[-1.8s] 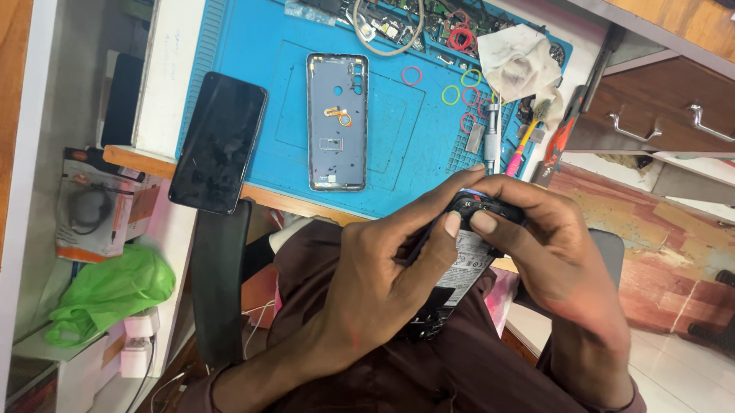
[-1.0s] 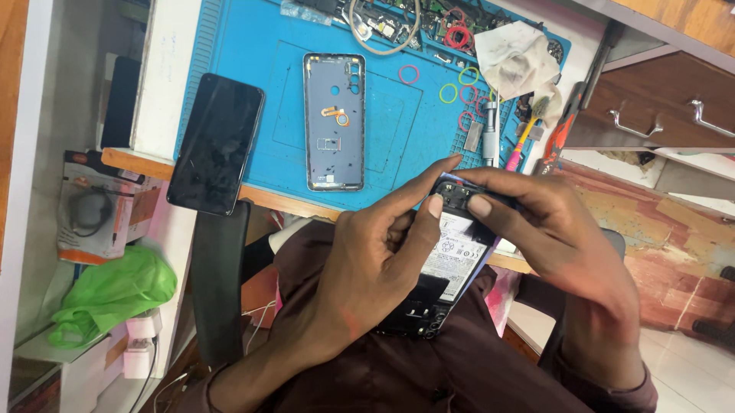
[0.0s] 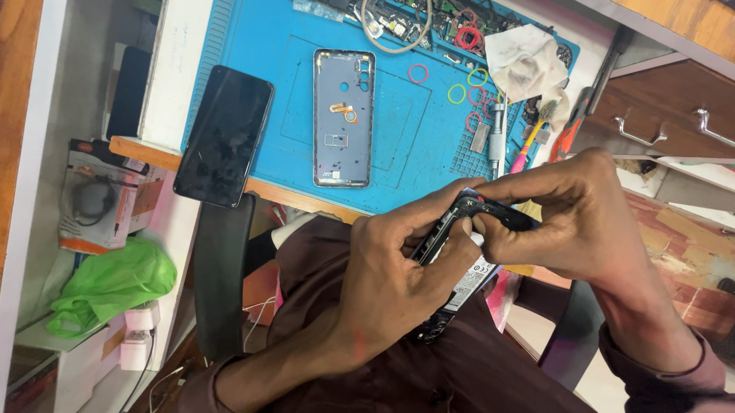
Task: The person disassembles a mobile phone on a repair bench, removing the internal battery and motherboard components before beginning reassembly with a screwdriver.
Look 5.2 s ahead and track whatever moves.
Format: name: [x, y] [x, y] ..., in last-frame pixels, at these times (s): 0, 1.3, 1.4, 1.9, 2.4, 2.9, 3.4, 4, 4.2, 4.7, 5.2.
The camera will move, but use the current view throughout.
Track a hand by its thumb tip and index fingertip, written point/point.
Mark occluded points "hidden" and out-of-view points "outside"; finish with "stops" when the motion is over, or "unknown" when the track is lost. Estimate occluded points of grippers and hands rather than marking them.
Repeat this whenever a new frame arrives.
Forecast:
opened phone with blue backing: [462, 271] [449, 257] [446, 257] [438, 254] [448, 255] [474, 223] [451, 161] [443, 145] [447, 144] [455, 139] [439, 137]
left hand: [474, 228]/[478, 176] [460, 202]/[452, 181] [458, 199]/[451, 182] [439, 192]/[451, 170] [442, 194]/[457, 170] [417, 183]/[447, 168] [397, 163]/[387, 113] [449, 164]/[417, 98] [452, 159]/[428, 109] [446, 153]/[443, 119] [448, 222]/[455, 157]
right hand: [481, 224]/[474, 197] [505, 206]/[474, 188] [509, 199]/[469, 185] [492, 199]/[468, 183] [467, 199]/[458, 192] [527, 162]/[512, 163] [505, 178]/[496, 157] [457, 198]/[451, 179] [457, 193]/[453, 178] [449, 191]/[464, 179] [494, 147]/[518, 143]

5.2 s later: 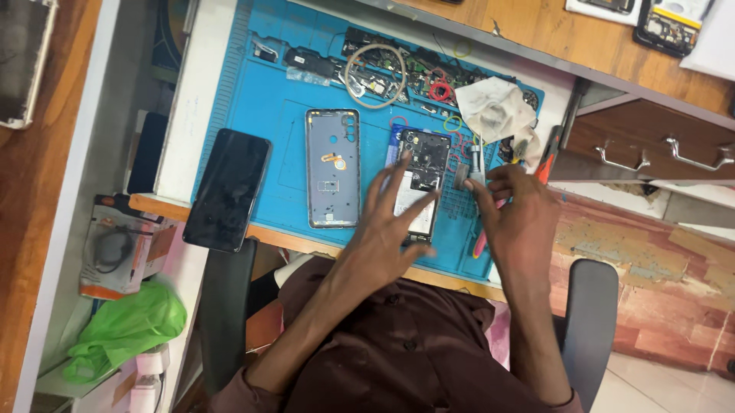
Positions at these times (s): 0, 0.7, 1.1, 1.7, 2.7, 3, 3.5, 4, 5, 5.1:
silver precision screwdriver: [477, 163] [461, 162] [369, 133] [367, 173] [348, 179] [349, 186] [342, 181] [356, 164] [365, 161] [365, 163]
left hand: [433, 255]/[434, 196] [379, 221]/[347, 171] [307, 183]/[301, 158] [307, 183]/[305, 162] [304, 181]/[311, 164] [305, 183]/[311, 165] [296, 182]/[307, 162] [310, 184]/[311, 164] [320, 190]/[320, 178] [320, 191]/[320, 177]
right hand: [468, 186]/[489, 182] [462, 177]/[466, 151] [373, 140]/[379, 121] [369, 185]/[382, 134] [351, 185]/[366, 130] [354, 193]/[364, 137] [349, 186]/[363, 132] [364, 169]/[387, 117] [369, 168]/[396, 117] [368, 170]/[395, 117]

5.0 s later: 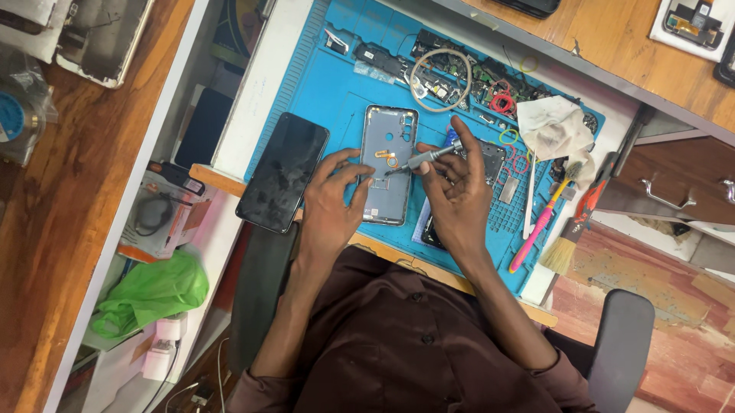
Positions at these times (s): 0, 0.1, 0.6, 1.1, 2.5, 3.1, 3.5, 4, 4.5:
left hand: [368, 182]/[369, 170] [368, 182]/[369, 169] [368, 182]/[370, 169] [373, 187]/[372, 170] [378, 205]/[371, 194] [391, 200]/[376, 172] [394, 185]/[385, 173] [390, 181]/[388, 171] [387, 182]/[386, 171]
right hand: [422, 166]/[457, 120] [420, 167]/[455, 120] [422, 171]/[453, 122] [421, 169]/[454, 124] [416, 182]/[434, 139] [423, 172]/[453, 129] [426, 170]/[454, 127] [430, 169]/[459, 127] [433, 169]/[462, 127]

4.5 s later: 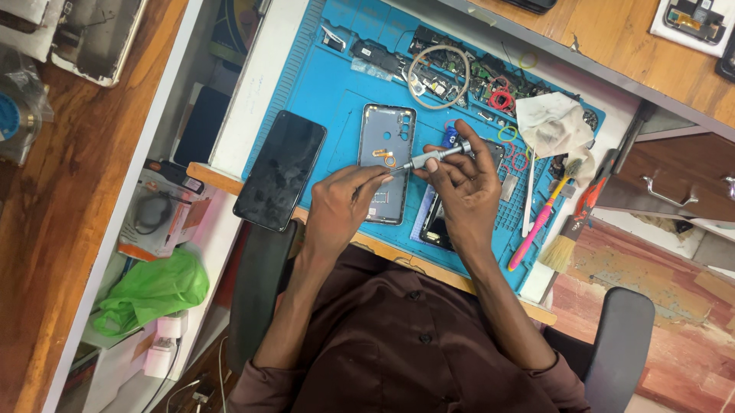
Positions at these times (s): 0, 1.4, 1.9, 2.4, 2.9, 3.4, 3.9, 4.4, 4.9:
silver precision screwdriver: [433, 157] [540, 151] [534, 149] [536, 148] [539, 147] [538, 145] [541, 143] [513, 158] [507, 146]
left hand: [385, 179]/[384, 168] [425, 193]/[437, 193] [458, 197]/[475, 195] [459, 195]/[476, 195] [465, 197]/[476, 192] [463, 197]/[476, 195] [469, 199]/[475, 190] [474, 195]/[478, 190] [472, 198]/[472, 192]
right hand: [431, 166]/[460, 123] [543, 150]/[573, 128] [522, 150]/[575, 128] [519, 149]/[580, 123] [522, 146]/[583, 123] [518, 141]/[580, 118] [518, 141]/[584, 117] [508, 163]/[511, 124] [500, 160]/[513, 120]

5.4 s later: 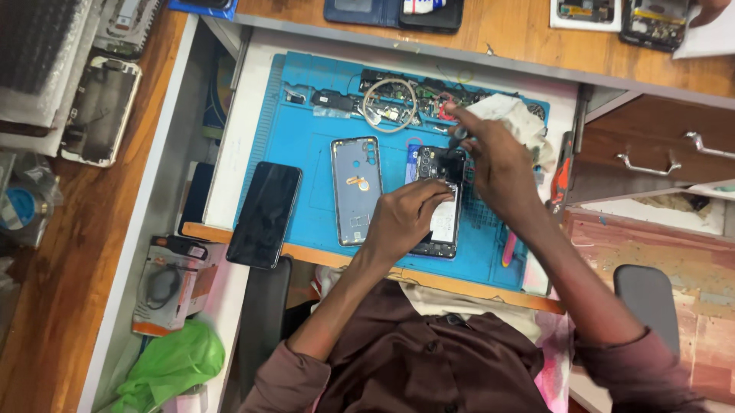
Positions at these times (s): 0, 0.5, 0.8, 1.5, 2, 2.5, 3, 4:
silver precision screwdriver: [457, 137] [455, 129] [462, 123] [462, 148] [484, 153] [487, 155] [486, 156] [508, 138]
left hand: [445, 196]/[446, 191] [444, 192]/[444, 185] [440, 189]/[443, 181] [443, 182]/[441, 178] [438, 182]/[439, 175] [438, 181]/[439, 174] [435, 181]/[438, 175] [434, 185]/[438, 181]
right hand: [467, 141]/[455, 106] [470, 140]/[449, 104] [468, 129]/[466, 96] [455, 156]/[475, 117] [475, 160]/[522, 112] [476, 165]/[518, 122] [476, 166]/[517, 123] [497, 141]/[543, 106]

